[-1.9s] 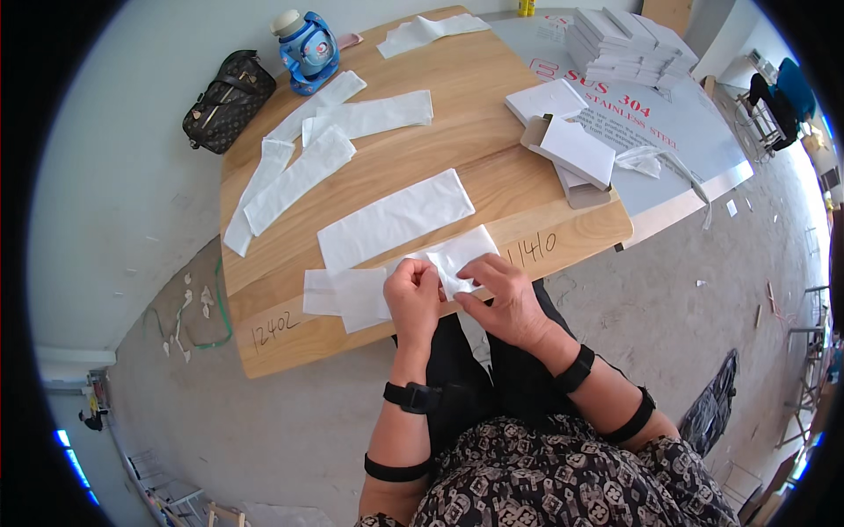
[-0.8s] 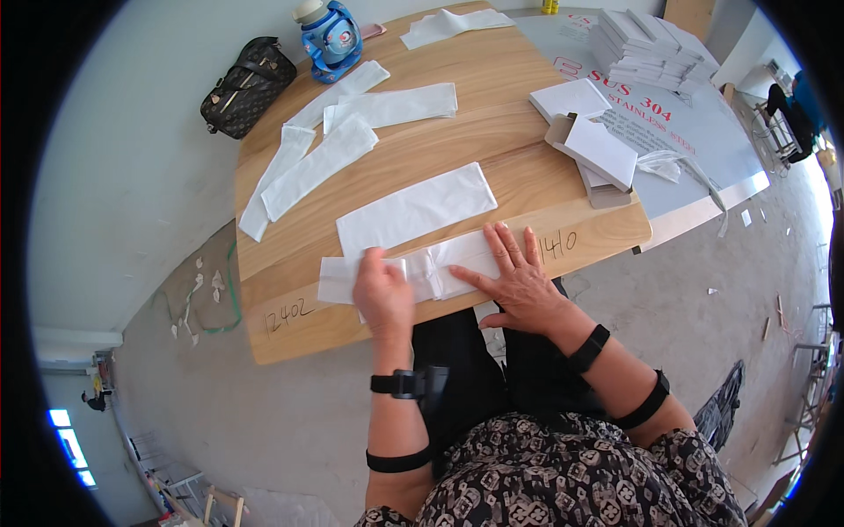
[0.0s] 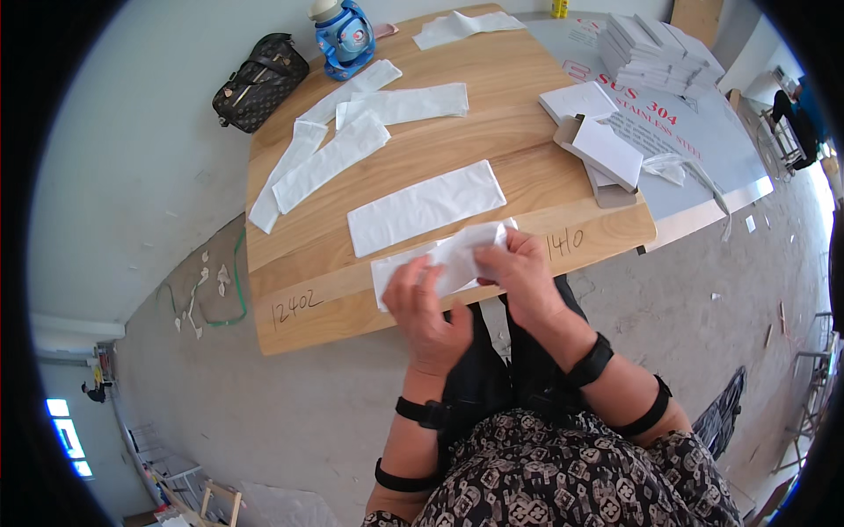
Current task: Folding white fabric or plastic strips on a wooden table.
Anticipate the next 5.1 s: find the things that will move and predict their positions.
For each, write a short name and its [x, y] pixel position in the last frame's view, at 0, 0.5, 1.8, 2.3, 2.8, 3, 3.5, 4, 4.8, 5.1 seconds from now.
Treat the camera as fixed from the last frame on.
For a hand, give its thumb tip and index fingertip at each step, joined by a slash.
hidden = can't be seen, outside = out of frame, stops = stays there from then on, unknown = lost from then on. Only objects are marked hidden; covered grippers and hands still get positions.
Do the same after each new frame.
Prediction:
white fabric strip: [448, 261] [497, 247] [510, 235] [495, 249] [498, 249] stops
left hand: [454, 295]/[446, 268] [415, 287]/[416, 280] [446, 280]/[441, 274] [462, 275]/[432, 237] [481, 284]/[443, 242] [481, 288]/[444, 244] [442, 243]/[420, 216] [465, 213]/[461, 212] [462, 208]/[452, 210] [474, 217]/[466, 212]
right hand: [479, 246]/[471, 244] [562, 221]/[558, 212] [458, 253]/[470, 247] [509, 243]/[512, 245] [514, 244]/[514, 239] [507, 256]/[506, 224] [488, 309]/[486, 240] [498, 315]/[484, 241] [493, 207]/[496, 214] [503, 193]/[500, 197]

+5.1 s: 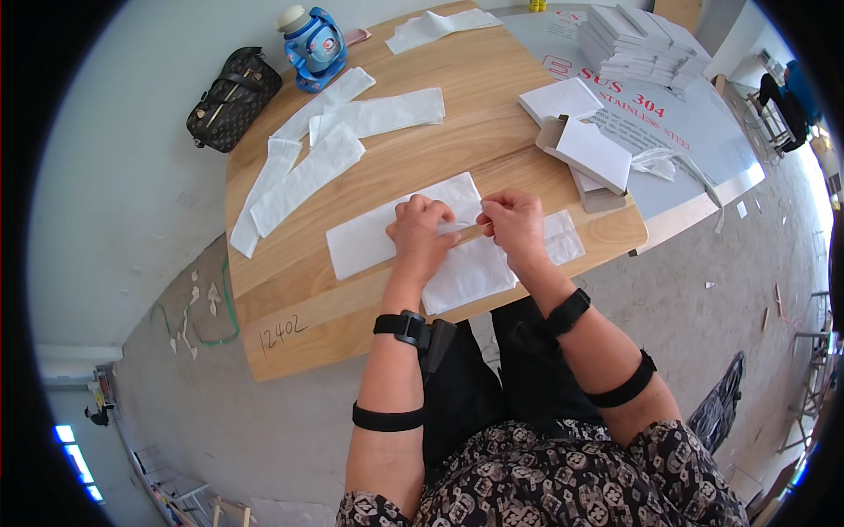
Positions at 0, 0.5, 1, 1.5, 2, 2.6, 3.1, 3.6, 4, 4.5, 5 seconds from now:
white fabric strip: [488, 266] [488, 266] [488, 266] [488, 266] [488, 266] [488, 266] [488, 266] [488, 266] [488, 266] [536, 244] [473, 265]
white fabric strip: [396, 225] [395, 227] [394, 226] [395, 222] [399, 217] [432, 278] [422, 283] stops
left hand: [456, 229]/[446, 225] [447, 221]/[440, 223] [438, 216]/[433, 220] [427, 209]/[425, 219] [383, 241]/[381, 222] [386, 307]/[389, 299] [464, 297]/[457, 280] [338, 317]/[311, 311] [511, 296]/[485, 246] [516, 306]/[506, 248] [441, 262]/[442, 275]
right hand: [484, 203]/[481, 207] [494, 214]/[491, 219] [470, 206]/[469, 217] [458, 214]/[480, 193] [447, 199]/[448, 210] [506, 280]/[510, 282] [508, 274]/[515, 278] [507, 273]/[512, 277] [503, 274]/[512, 277] [560, 246]/[572, 229] [463, 304]/[463, 279]

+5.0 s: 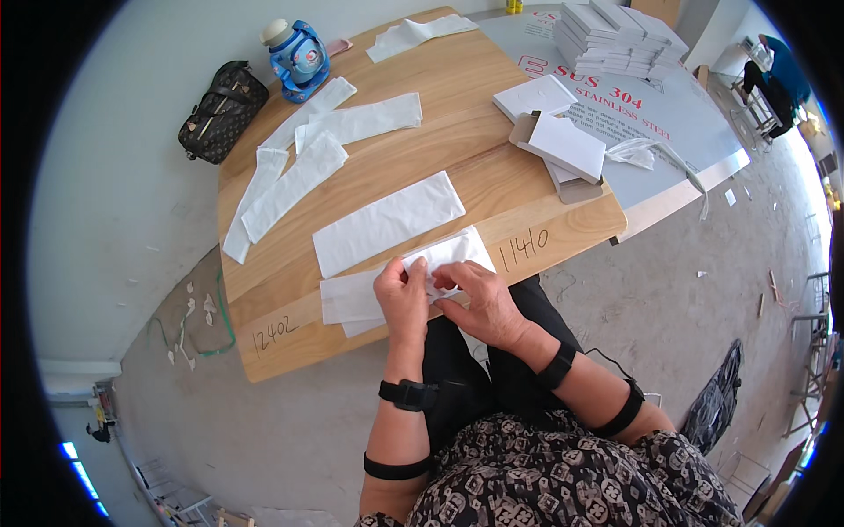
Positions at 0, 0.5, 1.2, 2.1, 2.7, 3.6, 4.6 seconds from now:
white fabric strip: [451, 254] [459, 261] [508, 237] [461, 248] [437, 259] [442, 254] hidden
white fabric strip: [363, 295] [363, 295] [363, 295] [363, 295] [363, 295] [379, 291] [460, 261]
left hand: [425, 257]/[426, 270] [439, 244]/[443, 249] [478, 259]/[468, 237] [430, 244]/[437, 265] [419, 267]/[413, 276] [409, 293]/[404, 295] [391, 301]/[392, 294]
right hand: [447, 296]/[446, 272] [476, 285]/[495, 231] [516, 221]/[510, 221] [433, 302]/[437, 252] [431, 312]/[431, 255] [413, 290]/[427, 273] [549, 236]/[547, 235]

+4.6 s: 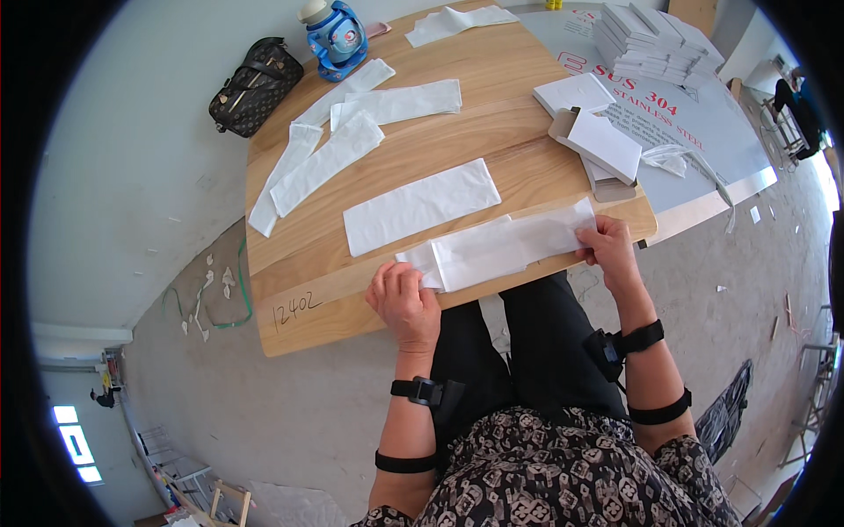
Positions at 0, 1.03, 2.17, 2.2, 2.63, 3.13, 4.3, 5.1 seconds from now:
white fabric strip: [491, 250] [505, 238] [490, 248] [490, 248] [494, 246] [510, 230] stops
left hand: [417, 285]/[419, 279] [423, 267]/[418, 267] [473, 277]/[421, 245] [479, 278]/[428, 243] [480, 279]/[430, 241] [484, 287]/[443, 243] [454, 205]/[448, 210] [437, 185]/[440, 193]
right hand: [580, 234]/[577, 232] [440, 279]/[454, 241] [503, 240]/[507, 242] [504, 240]/[508, 241] [504, 240]/[511, 240] [481, 274]/[481, 234] [484, 244]/[491, 226] [480, 192]/[482, 200]

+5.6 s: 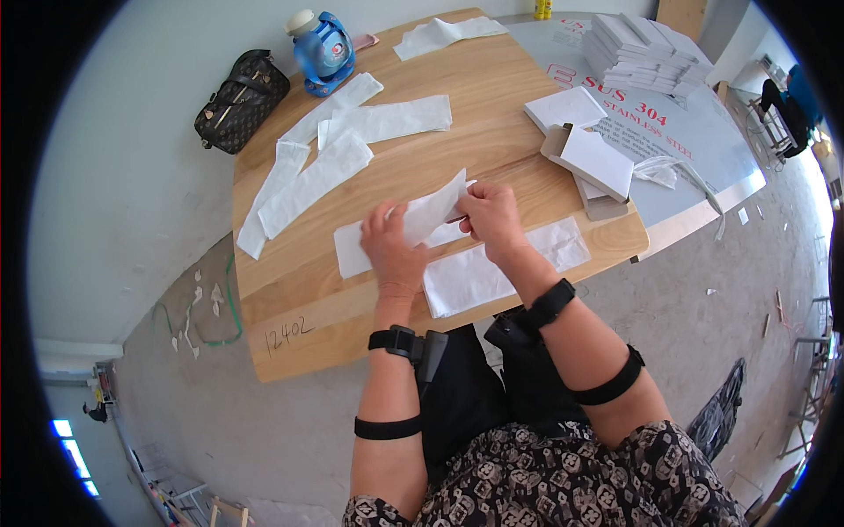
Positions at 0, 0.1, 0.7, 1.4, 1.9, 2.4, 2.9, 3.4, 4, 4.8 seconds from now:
white fabric strip: [491, 273] [491, 273] [491, 273] [491, 273] [491, 273] [543, 245] [468, 267] [464, 270] [458, 275] [458, 275]
white fabric strip: [419, 217] [412, 220] [441, 281] [448, 286] [408, 300] [408, 300] [408, 300] [408, 300] [368, 305] [465, 265]
left hand: [405, 235]/[407, 215] [384, 246]/[385, 227] [385, 315]/[387, 308] [443, 282]/[434, 269] [458, 299]/[429, 260] [512, 300]/[484, 258] [442, 267]/[439, 267] [449, 272]/[442, 282] [325, 310]/[315, 314] [393, 318]/[376, 303]
right hand: [460, 201]/[459, 209] [463, 203]/[460, 214] [509, 275]/[512, 282] [509, 275]/[513, 277] [547, 252]/[566, 244] [550, 246]/[558, 234] [481, 310]/[485, 275] [467, 323]/[479, 261] unknown

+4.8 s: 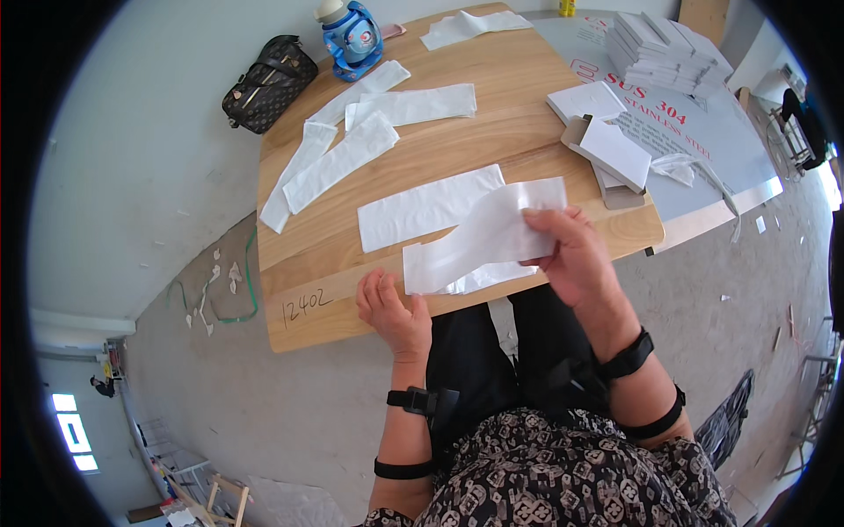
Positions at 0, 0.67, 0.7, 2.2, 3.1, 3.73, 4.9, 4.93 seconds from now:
white fabric strip: [485, 235] [499, 252] [498, 252] [496, 251] [533, 243] stops
left hand: [412, 294]/[396, 277] [428, 291]/[429, 291] [427, 292]/[429, 291] [457, 287]/[451, 265] [494, 292]/[455, 245] [473, 217]/[468, 211] [480, 215]/[476, 213] [480, 214]/[475, 213]
right hand: [530, 212]/[517, 213] [577, 236]/[582, 233] [576, 239]/[584, 231] [513, 245]/[516, 239] [488, 292]/[488, 243] [495, 313]/[491, 245] [505, 314]/[490, 243] [505, 313]/[489, 244]

